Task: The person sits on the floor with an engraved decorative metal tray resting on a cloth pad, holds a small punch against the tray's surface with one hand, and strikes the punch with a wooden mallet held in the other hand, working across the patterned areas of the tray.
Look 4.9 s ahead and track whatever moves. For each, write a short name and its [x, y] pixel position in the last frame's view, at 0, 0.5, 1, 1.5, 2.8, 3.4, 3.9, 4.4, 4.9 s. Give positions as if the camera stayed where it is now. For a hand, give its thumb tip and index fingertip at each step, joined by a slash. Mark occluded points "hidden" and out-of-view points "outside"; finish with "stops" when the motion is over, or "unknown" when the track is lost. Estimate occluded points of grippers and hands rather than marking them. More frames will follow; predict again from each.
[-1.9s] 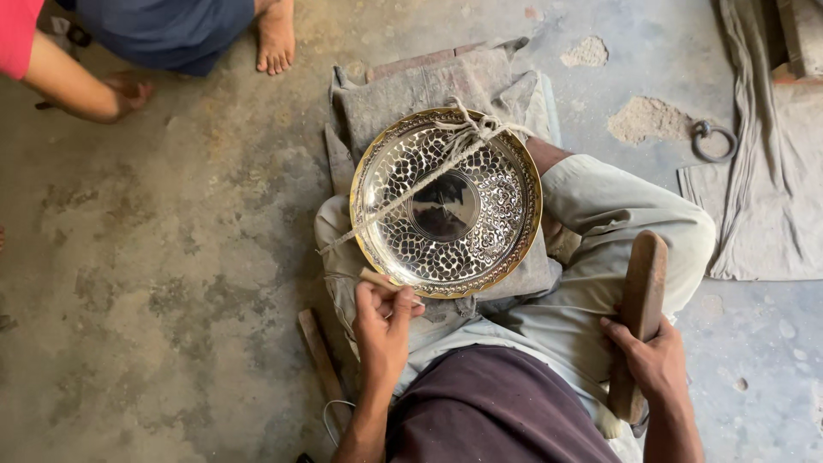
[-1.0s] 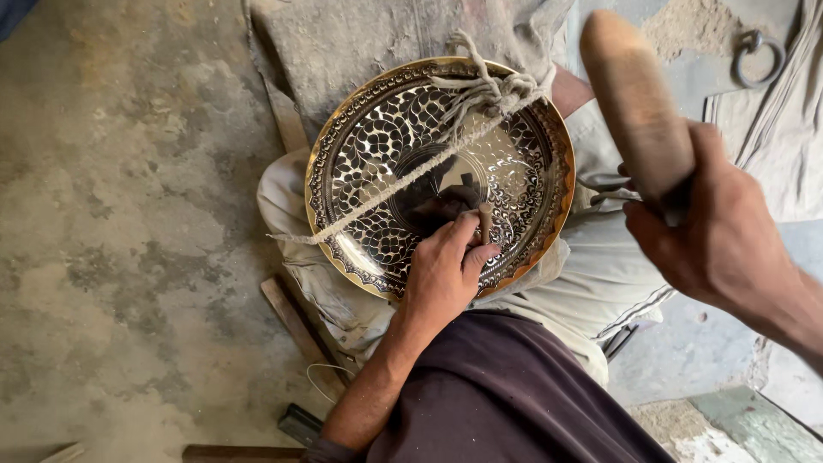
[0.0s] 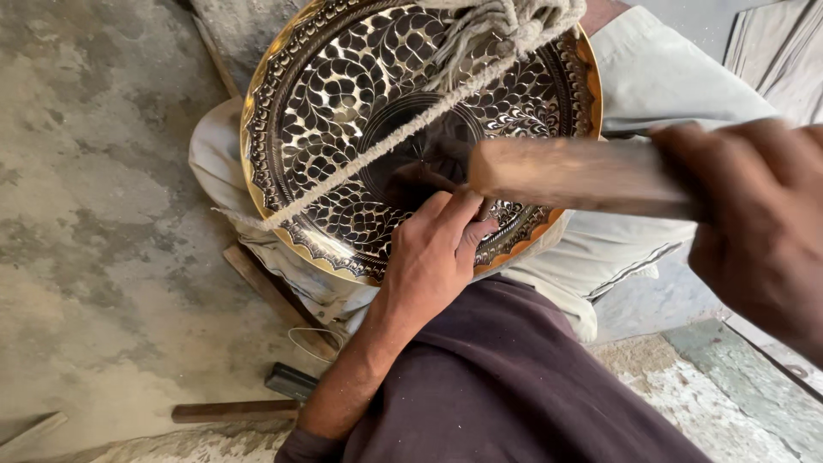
wooden mallet stick: [624, 177] [624, 186] [618, 150] [561, 162] [588, 166] [596, 149] [524, 181] [502, 168] [518, 169]
small metal punch: [484, 210] [484, 206] [440, 207] [451, 212] [445, 225] [429, 222] [438, 233] [432, 225] [439, 232]
left hand: [494, 222]/[484, 189] [496, 226]/[485, 196] [468, 221]/[449, 213] [472, 219]/[451, 218] [473, 220]/[456, 201] [466, 229]/[439, 229] [463, 227]/[433, 216] [461, 227]/[437, 223] [463, 227]/[440, 223]
right hand: [711, 195]/[659, 136] [693, 191]/[661, 136] [696, 175]/[683, 119] [643, 176]/[603, 122] [666, 166]/[626, 115] [663, 156]/[620, 115] [572, 167]/[532, 115] [578, 167]/[542, 112] [574, 150]/[551, 108]

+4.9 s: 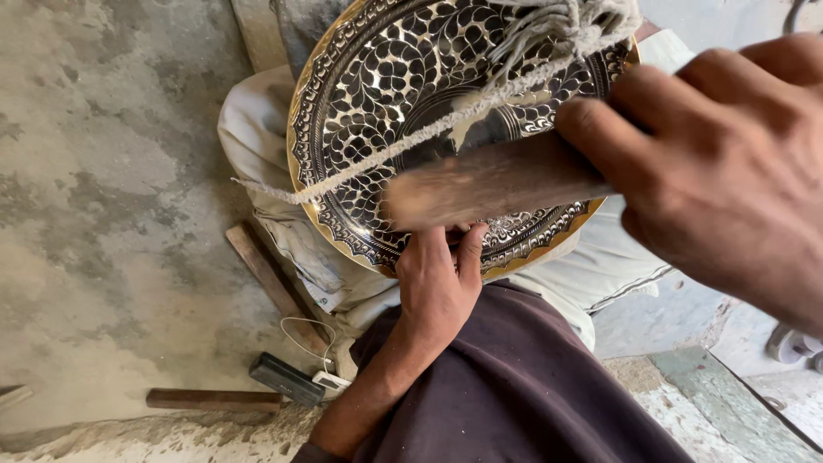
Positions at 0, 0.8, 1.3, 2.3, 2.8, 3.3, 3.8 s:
engraved round metal tray: [463, 123] [463, 123] [450, 106] [448, 134] [453, 130] [459, 133] [464, 99]
wooden mallet stick: [553, 170] [552, 252] [613, 240] [598, 106] [609, 184] [621, 242] [619, 159]
small metal punch: [460, 228] [489, 252] [505, 264] [320, 253] [323, 257] [363, 268] [402, 279]
knotted white rope: [453, 120] [453, 120] [453, 120] [461, 127] [491, 221] [516, 284] [519, 249]
left hand: [485, 224]/[462, 218] [453, 241]/[450, 233] [484, 267]/[487, 255] [339, 263]/[335, 246] [345, 248]/[337, 229] [412, 273]/[410, 258] [400, 277]/[404, 258]
right hand: [611, 156]/[594, 113] [659, 268]/[627, 198] [574, 258]/[598, 223] [588, 190]/[600, 119] [574, 240]/[623, 159] [562, 272]/[607, 249] [561, 206]/[592, 180]

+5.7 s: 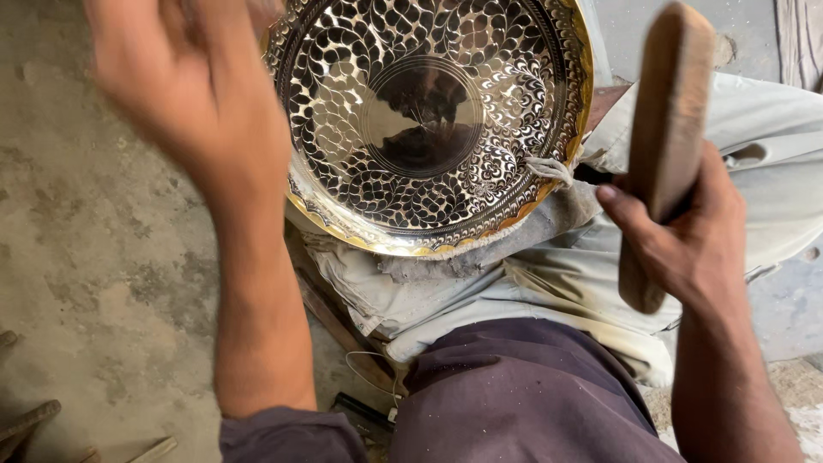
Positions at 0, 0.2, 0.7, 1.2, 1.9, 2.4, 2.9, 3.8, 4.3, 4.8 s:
wooden mallet stick: [665, 154] [685, 204] [700, 103] [689, 85] [703, 100] [631, 87] [601, 121] [698, 81] [572, 69] [564, 74]
small metal punch: hidden [354, 130] [462, 157] [464, 149] [469, 148] [470, 148] [470, 149] [433, 153] stops
left hand: outside [393, 140]/[375, 119] [474, 179]/[466, 137] [475, 174]/[466, 131] [475, 169]/[469, 130] [473, 171]/[472, 129] [470, 174]/[471, 128] [454, 164]/[433, 140] stops
right hand: [605, 192]/[650, 154] [640, 231]/[672, 185] [660, 168]/[705, 93] [675, 125]/[654, 60] [685, 138]/[640, 93] [669, 142]/[644, 70] [669, 157]/[643, 101] [643, 120]/[627, 70] [665, 95]/[606, 43] [656, 105]/[603, 50]

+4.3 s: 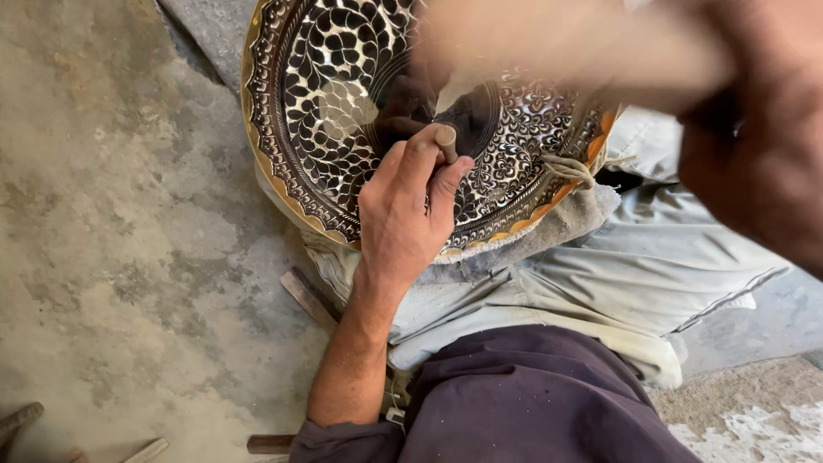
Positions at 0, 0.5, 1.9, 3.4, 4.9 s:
wooden mallet stick: [611, 54] [602, 60] [606, 133] [722, 131] [610, 191]
small metal punch: [447, 145] [448, 144] [429, 181] [485, 138] [495, 147]
left hand: [467, 157]/[449, 132] [468, 157]/[452, 132] [460, 161]/[440, 146] [478, 170]/[485, 129] [474, 169]/[495, 136]
right hand: [716, 85]/[658, 23] [708, 96]/[654, 32] [658, 120]/[638, 73] [679, 203]/[722, 114] [658, 259]/[739, 166]

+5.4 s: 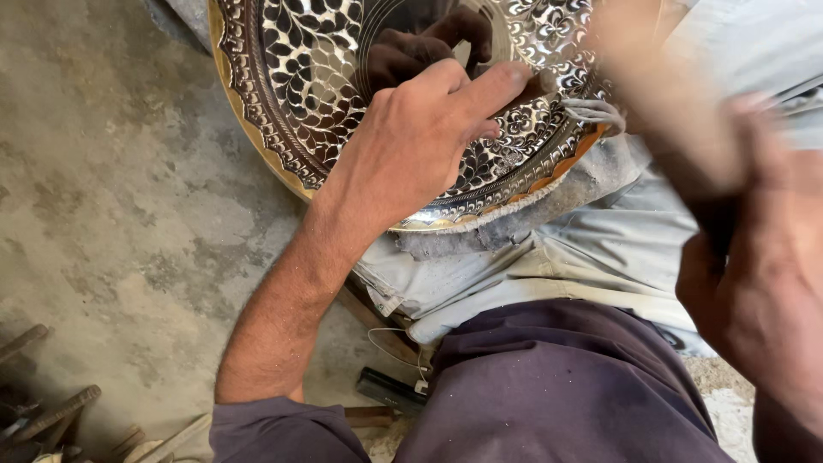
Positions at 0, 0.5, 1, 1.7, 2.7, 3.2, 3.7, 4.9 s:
wooden mallet stick: [675, 122] [654, 102] [750, 52] [754, 49] [708, 72] [636, 91] [675, 48] [686, 41]
small metal punch: [527, 89] [519, 83] [460, 94] [463, 99] [478, 101] [484, 98] [425, 106] [428, 112]
left hand: [493, 120]/[522, 71] [488, 117]/[502, 78] [473, 126]/[456, 81] [473, 129]/[464, 73] [462, 128]/[474, 79] [462, 127]/[482, 72] [453, 131]/[424, 80] [447, 132]/[427, 96]
right hand: [721, 224]/[809, 109] [726, 177]/[733, 93] [725, 122]/[732, 34] [714, 103]/[715, 15] [702, 137]/[689, 62] [714, 155]/[690, 86] [701, 116]/[677, 40] [682, 95]/[671, 15]

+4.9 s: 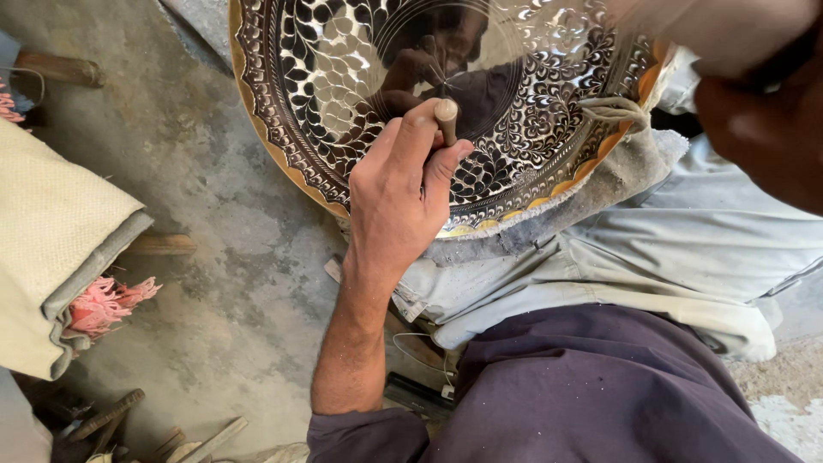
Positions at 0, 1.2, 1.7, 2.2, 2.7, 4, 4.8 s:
wooden mallet stick: [720, 32] [624, 47] [640, 48] [742, 20] [548, 62] [644, 26] [656, 57]
small metal punch: [447, 122] [467, 115] [483, 101] [423, 138] [429, 145] [418, 123] [429, 123]
left hand: [468, 141]/[446, 106] [477, 140]/[462, 97] [485, 130]/[469, 89] [452, 145]/[423, 123] [454, 148]/[429, 146] [444, 136]/[419, 116] [450, 130]/[424, 113]
right hand: [718, 88]/[702, 6] [707, 107]/[696, 29] [711, 92]/[692, 10] [688, 85]/[662, 9] [666, 63]/outside [672, 42]/outside [713, 65]/outside

